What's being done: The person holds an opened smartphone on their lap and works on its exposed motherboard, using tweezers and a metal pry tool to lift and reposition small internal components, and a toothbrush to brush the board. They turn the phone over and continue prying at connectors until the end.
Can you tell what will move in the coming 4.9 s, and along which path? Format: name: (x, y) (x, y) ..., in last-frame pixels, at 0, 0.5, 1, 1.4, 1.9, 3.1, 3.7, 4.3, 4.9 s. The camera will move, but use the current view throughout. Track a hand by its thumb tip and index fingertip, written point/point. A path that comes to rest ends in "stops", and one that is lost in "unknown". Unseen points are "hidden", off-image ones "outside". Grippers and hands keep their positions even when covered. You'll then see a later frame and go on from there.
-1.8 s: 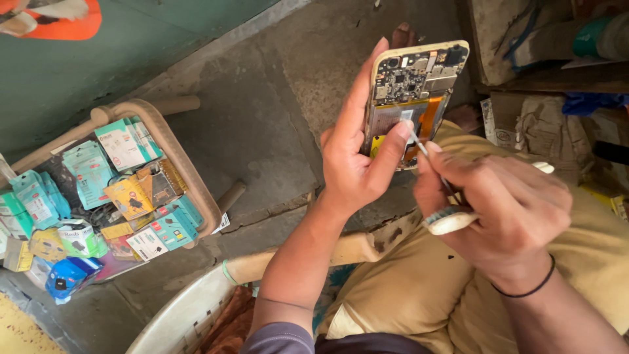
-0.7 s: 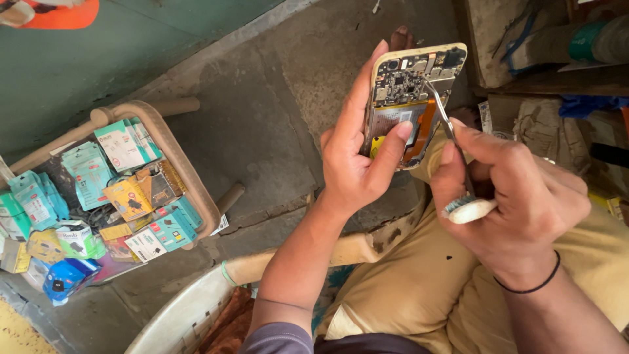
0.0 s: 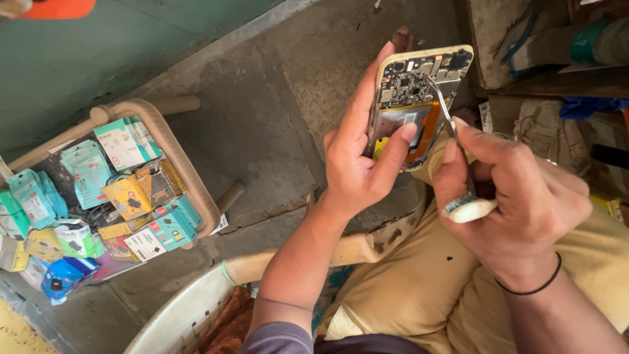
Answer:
opened gold smartphone: (417, 109) (415, 106) (411, 106) (413, 107) (422, 113) (421, 116) (424, 121) (421, 121) (426, 125)
black phone motherboard: (422, 81) (418, 77) (415, 78) (417, 80) (430, 87) (429, 92) (432, 98) (430, 99) (435, 103)
curved metal tweezers: (455, 135) (473, 123) (467, 123) (475, 117) (543, 43) (564, 31) (563, 46) (559, 47) (546, 29)
white toothbrush: (496, 197) (535, 167) (540, 170) (535, 194) (548, 125) hidden (613, 86) (599, 78) (581, 62)
left hand: (407, 124)/(379, 67) (403, 122)/(375, 67) (402, 123)/(374, 65) (403, 124)/(368, 56) (410, 130)/(384, 73) (410, 134)/(384, 78) (410, 141)/(384, 84) (412, 140)/(386, 83) (414, 142)/(391, 84)
right hand: (455, 148)/(468, 134) (484, 129)/(472, 117) (478, 134)/(472, 117) (484, 135)/(493, 114) (591, 84)/(598, 72) (561, 39)/(538, 44) (526, 47)/(525, 39) (512, 54)/(517, 61) (520, 35)/(518, 41)

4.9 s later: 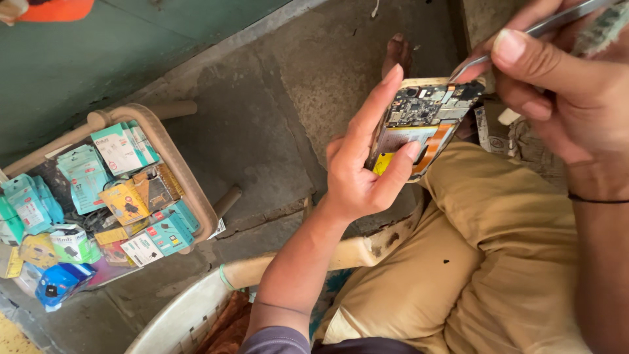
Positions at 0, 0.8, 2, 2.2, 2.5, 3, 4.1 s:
opened gold smartphone: (421, 127) (409, 114) (409, 117) (408, 117) (410, 120) (414, 124) (426, 138)
black phone motherboard: (429, 105) (413, 85) (415, 85) (414, 86) (417, 89) (424, 99) (433, 136)
curved metal tweezers: (536, 31) (519, 147) (483, 124) (574, 106) (523, 80) (539, 88) (580, 94)
white toothbrush: (570, 64) (539, 163) (494, 164) (562, 131) (524, 114) (537, 114) hidden
left hand: (409, 144)/(385, 87) (399, 130)/(371, 77) (403, 130)/(373, 70) (400, 133)/(371, 73) (402, 134)/(377, 77) (409, 139)/(391, 90) (401, 156)/(407, 144)
right hand: (510, 37)/(508, 44) (455, 132)/(477, 123) (458, 98)/(459, 101) (454, 85)/(481, 66) (433, 92)/(476, 43) (470, 71)/(474, 71) (587, 113)/(554, 92)

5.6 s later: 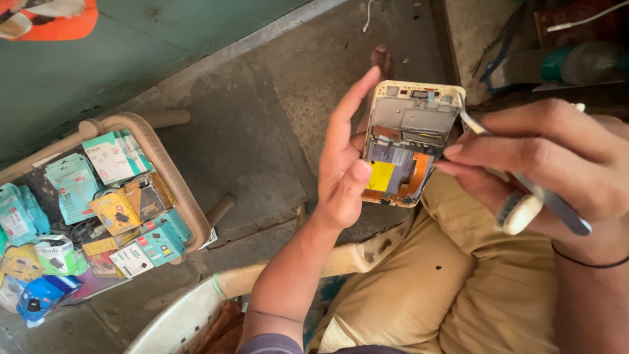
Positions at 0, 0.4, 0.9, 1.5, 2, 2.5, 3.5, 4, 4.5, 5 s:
opened gold smartphone: (410, 143) (410, 142) (410, 142) (407, 143) (404, 140) (396, 137) (396, 137) (395, 134) (393, 136) (399, 136)
black phone motherboard: (406, 144) (406, 147) (414, 118) (410, 114) (406, 111) (400, 112) (400, 112) (406, 111) (397, 139) (395, 148)
curved metal tweezers: (523, 175) (512, 184) (529, 134) (520, 123) (515, 124) (505, 123) (515, 110) (526, 110) (468, 201) (543, 109)
white toothbrush: (545, 172) (544, 176) (534, 173) (525, 162) (520, 164) (511, 159) (521, 143) (533, 145) (502, 182) (524, 186)
left hand: (363, 167)/(364, 83) (361, 161)/(383, 112) (401, 149)/(361, 110) (398, 143)/(389, 130) (394, 138)/(384, 128) (389, 134)/(378, 127) (394, 142)/(381, 130) (388, 155)/(373, 140) (329, 152)/(378, 123) (377, 136)/(382, 134)
right hand: (445, 166)/(462, 147) (452, 170)/(451, 160) (459, 130)/(476, 108) (455, 117)/(474, 99) (455, 117)/(470, 101) (450, 115)/(462, 99) (441, 103)/(460, 97) (452, 105)/(471, 101) (427, 173)/(427, 169) (568, 180)/(545, 130)

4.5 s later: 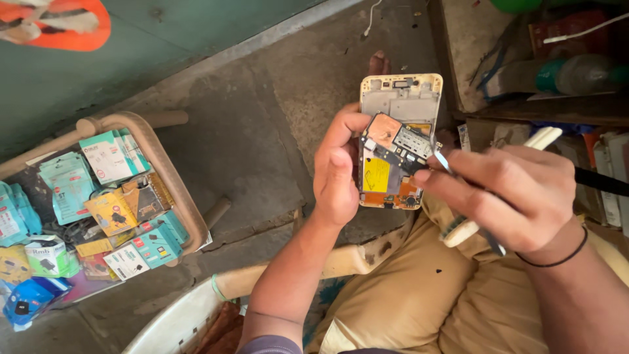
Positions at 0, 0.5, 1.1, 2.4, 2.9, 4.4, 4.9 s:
opened gold smartphone: (396, 141) (400, 140) (395, 142) (385, 143) (385, 143) (385, 143) (378, 137)
black phone motherboard: (400, 144) (397, 152) (401, 157) (392, 157) (392, 158) (391, 156) (387, 145)
curved metal tweezers: (470, 205) (542, 117) (538, 168) (504, 173) (500, 172) (497, 166) (483, 207)
white toothbrush: (503, 187) (524, 191) (549, 195) (527, 201) (522, 198) (519, 192) (513, 246)
left hand: (333, 155)/(380, 127) (379, 140)/(384, 138) (381, 145)/(381, 148) (370, 149)/(368, 147) (371, 149)/(369, 150) (372, 149)/(369, 150) (367, 138)/(364, 145)
right hand: (429, 177)/(430, 173) (567, 186)/(544, 137) (507, 168)/(496, 160) (466, 164)/(474, 159) (461, 164)/(469, 159) (461, 162)/(468, 160) (447, 189)/(454, 180)

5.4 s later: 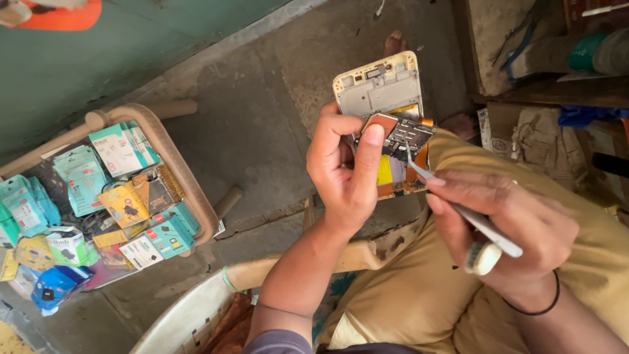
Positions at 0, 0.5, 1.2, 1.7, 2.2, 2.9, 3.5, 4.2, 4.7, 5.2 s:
black phone motherboard: (396, 136) (401, 137) (402, 138) (405, 138) (405, 138) (405, 136) (401, 136) (400, 140) (404, 145) (404, 146)
curved metal tweezers: (464, 209) (471, 202) (479, 196) (492, 176) (492, 171) (492, 175) (489, 182) (517, 167) (509, 162) (529, 165)
white toothbrush: (493, 241) (501, 242) (514, 238) (536, 206) (537, 199) (535, 205) (527, 211) (557, 198) (549, 196) (558, 200)
right hand: (433, 186)/(445, 180) (443, 181)/(453, 174) (448, 180)/(463, 171) (474, 166)/(476, 161) (473, 163)/(473, 160) (473, 167)/(475, 159) (463, 172)/(471, 162) (506, 160)/(502, 157) (499, 154)/(494, 154) (524, 157)/(515, 161)

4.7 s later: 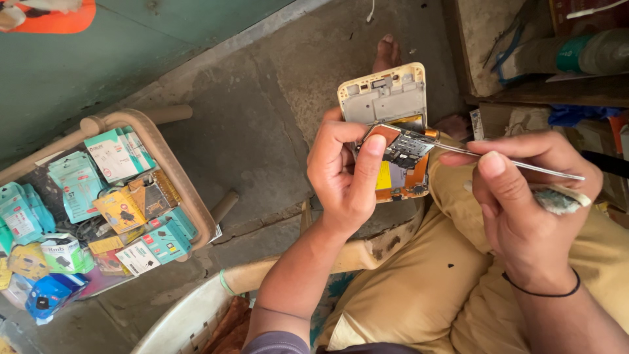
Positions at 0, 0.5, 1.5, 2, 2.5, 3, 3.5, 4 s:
opened gold smartphone: (386, 134) (387, 135) (375, 124) (371, 124) stops
black phone motherboard: (398, 146) (399, 147) (382, 127) stops
curved metal tweezers: (501, 160) (521, 163) (494, 175) (474, 184) (473, 184) (474, 182) (475, 183) (486, 170)
white toothbrush: (541, 193) (550, 197) (536, 224) (512, 231) (511, 231) (512, 231) (510, 231) (532, 205)
left hand: (376, 140)/(369, 145) (376, 140)/(369, 145) (352, 118)/(355, 125) (352, 118)/(356, 132) (352, 118)/(354, 132) (351, 119)/(355, 131) (353, 121)/(355, 132) (354, 126)/(354, 133)
right hand: (491, 153)/(486, 153) (516, 156)/(508, 160) (473, 160)/(485, 163) (451, 165)/(464, 164) (453, 165)/(462, 164) (454, 165)/(465, 164) (455, 163)/(463, 164) (466, 162)/(478, 157)

